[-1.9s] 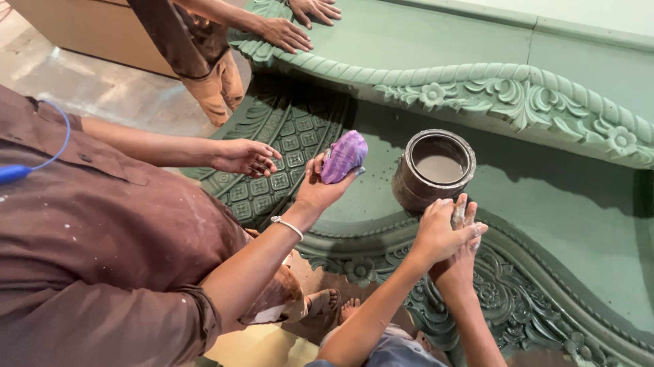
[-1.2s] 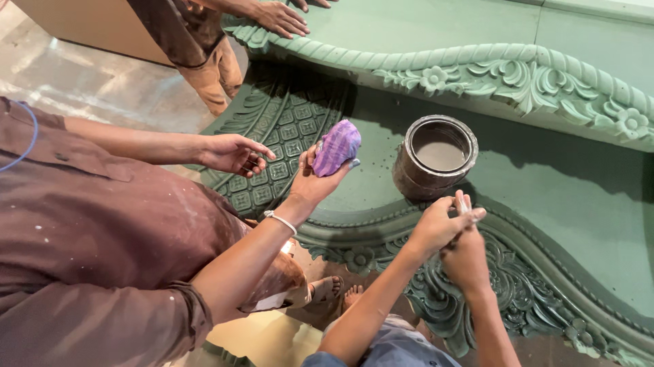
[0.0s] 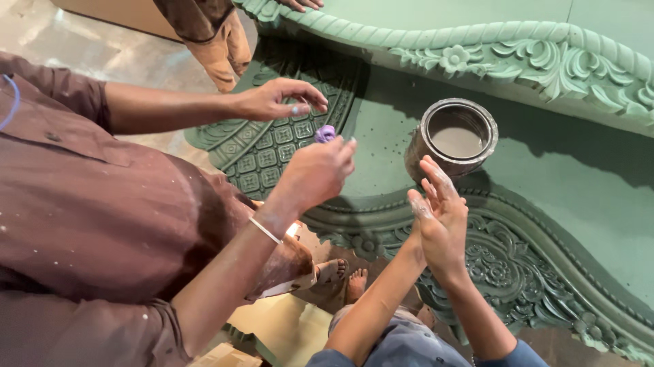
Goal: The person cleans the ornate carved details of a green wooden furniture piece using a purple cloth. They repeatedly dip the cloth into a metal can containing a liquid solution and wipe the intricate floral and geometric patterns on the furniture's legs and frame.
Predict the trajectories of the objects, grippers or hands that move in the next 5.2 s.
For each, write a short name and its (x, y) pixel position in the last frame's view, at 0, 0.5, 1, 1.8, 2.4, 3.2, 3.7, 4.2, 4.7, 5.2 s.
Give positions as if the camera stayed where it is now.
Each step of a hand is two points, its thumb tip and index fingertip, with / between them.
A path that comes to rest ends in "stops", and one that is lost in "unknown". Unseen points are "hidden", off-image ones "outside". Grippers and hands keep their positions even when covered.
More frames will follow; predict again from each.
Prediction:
left hand: (430, 190)/(450, 192) (427, 192)/(442, 197) (430, 197)/(444, 197) (434, 187)/(451, 193) (434, 194)/(448, 200) (486, 198)/(486, 197) (453, 202)/(473, 202) (432, 201)/(450, 195) (410, 185)/(429, 180) (453, 219)/(457, 216)
right hand: (414, 197)/(425, 163) (410, 200)/(410, 178) (408, 193)/(406, 176) (451, 209)/(449, 195) (476, 209)/(478, 193) (506, 214)/(479, 193) (469, 214)/(465, 198) (445, 213)/(450, 197) (406, 221)/(421, 197) (441, 230)/(461, 195)

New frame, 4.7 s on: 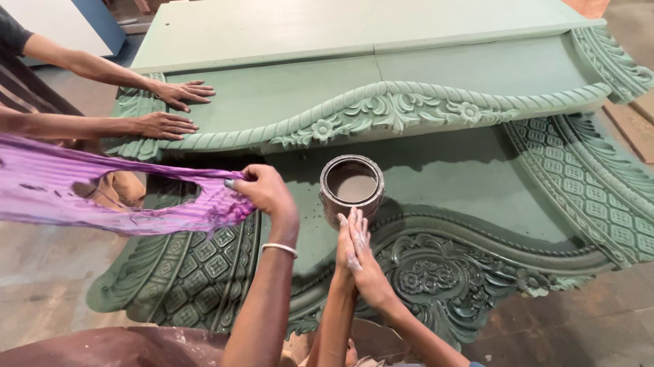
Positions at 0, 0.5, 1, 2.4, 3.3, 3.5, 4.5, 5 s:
left hand: (340, 217)/(354, 206) (386, 229)/(388, 225) (394, 235)/(387, 219) (399, 232)/(395, 228) (394, 224)/(391, 222) (394, 225)/(392, 222) (392, 222)/(389, 219) (390, 222)/(387, 220)
right hand: (351, 251)/(353, 224) (382, 243)/(381, 207) (392, 258)/(385, 220) (399, 259)/(392, 227) (397, 253)/(391, 220) (397, 254)/(390, 221) (392, 253)/(387, 220) (392, 253)/(385, 221)

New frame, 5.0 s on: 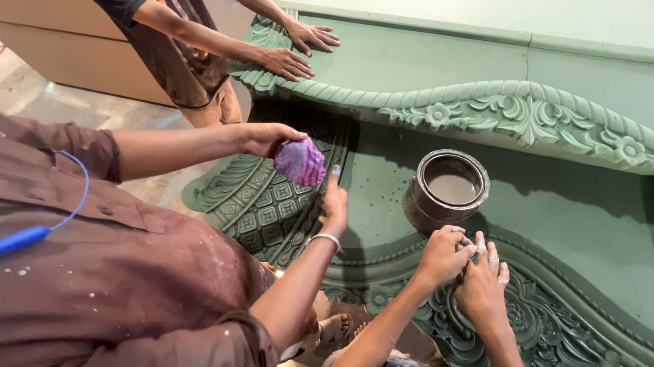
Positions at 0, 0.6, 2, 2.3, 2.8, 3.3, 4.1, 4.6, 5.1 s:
purple cloth: (300, 162) (300, 162) (300, 162) (300, 162) (300, 162) (300, 162) (300, 162) (366, 228) (438, 234)
left hand: (473, 249)/(468, 245) (468, 248)/(466, 244) (470, 244)/(464, 239) (470, 243)/(465, 239) (470, 243)/(465, 239) (466, 222)/(478, 216) (420, 235)/(426, 238) (414, 291)/(417, 280) (403, 265)/(410, 268)
right hand: (461, 280)/(464, 246) (458, 279)/(462, 242) (458, 273)/(462, 237) (460, 273)/(462, 238) (460, 270)/(461, 240) (480, 250)/(475, 241) (450, 228)/(442, 215) (419, 256)/(414, 235) (463, 248)/(437, 238)

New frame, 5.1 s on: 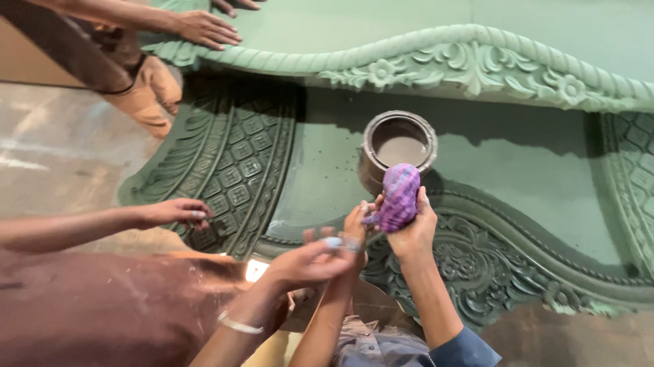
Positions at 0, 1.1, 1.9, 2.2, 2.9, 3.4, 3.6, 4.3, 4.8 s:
purple cloth: (399, 197) (534, 189) (411, 128) (405, 129) (395, 106) (395, 109) (397, 100) (501, 158) (646, 268)
left hand: (368, 214)/(376, 215) (460, 215)/(451, 201) (402, 199)/(402, 194) (390, 177)/(392, 173) (378, 152)/(380, 148) (368, 156)/(372, 153) (369, 158)/(372, 155) (393, 179)/(396, 177) (503, 226)/(504, 222)
right hand: (425, 188)/(399, 182) (480, 196)/(472, 186) (405, 156)/(399, 142) (402, 154)/(399, 143) (417, 143)/(409, 134) (428, 146)/(424, 139) (436, 138)/(433, 130) (466, 193)/(451, 183) (581, 293)/(582, 285)

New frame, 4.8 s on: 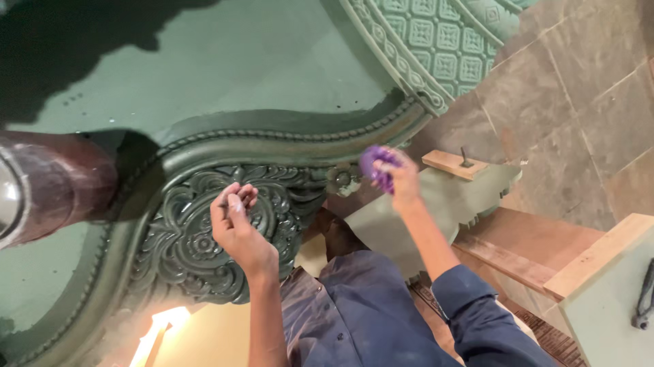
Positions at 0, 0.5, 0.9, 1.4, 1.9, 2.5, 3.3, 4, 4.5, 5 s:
purple cloth: (379, 166) (372, 171) (360, 178) (353, 187) (379, 166) (391, 152) (375, 182) (398, 156) (373, 170) (381, 149)
left hand: (232, 197)/(237, 185) (284, 176)/(288, 166) (288, 176)/(292, 166) (292, 176)/(295, 167) (297, 176)/(299, 166) (343, 156)/(344, 153) (366, 163)/(364, 163) (360, 161)/(359, 162) (346, 160)/(344, 161) (342, 163)/(341, 164)
right hand: (378, 164)/(380, 150) (378, 184)/(368, 163) (363, 194)/(352, 176) (359, 205)/(347, 190) (383, 186)/(374, 166) (390, 176)/(385, 155) (380, 184)/(375, 178) (398, 175)/(395, 163) (372, 183)/(367, 170) (390, 168)/(378, 152)

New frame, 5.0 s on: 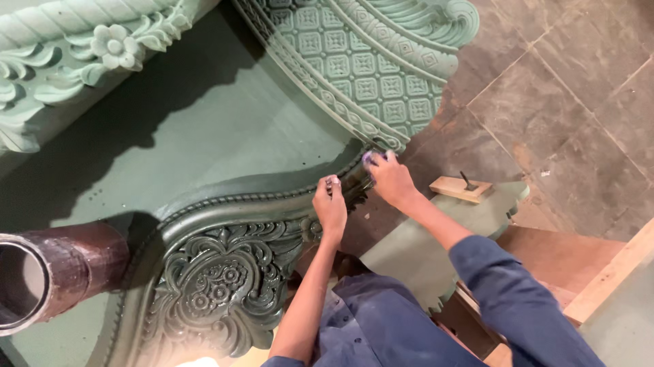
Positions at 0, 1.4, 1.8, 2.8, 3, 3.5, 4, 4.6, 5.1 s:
purple cloth: (370, 160) (384, 126) (384, 125) (400, 127) (403, 136) (393, 124) (398, 133) (405, 142) (406, 152)
left hand: (335, 179)/(335, 180) (337, 184)/(338, 180) (339, 183)/(339, 179) (340, 177)/(341, 175) (340, 176)/(340, 174) (339, 174)/(338, 171) (337, 171)/(337, 167) (359, 169)/(361, 168) (375, 164)/(375, 163)
right hand: (381, 176)/(367, 163) (385, 128)/(380, 119) (388, 130)/(383, 121) (404, 130)/(397, 122) (408, 146)/(404, 138) (393, 140)/(385, 131) (401, 155)/(386, 138) (413, 160)/(402, 145) (408, 173)/(401, 162)

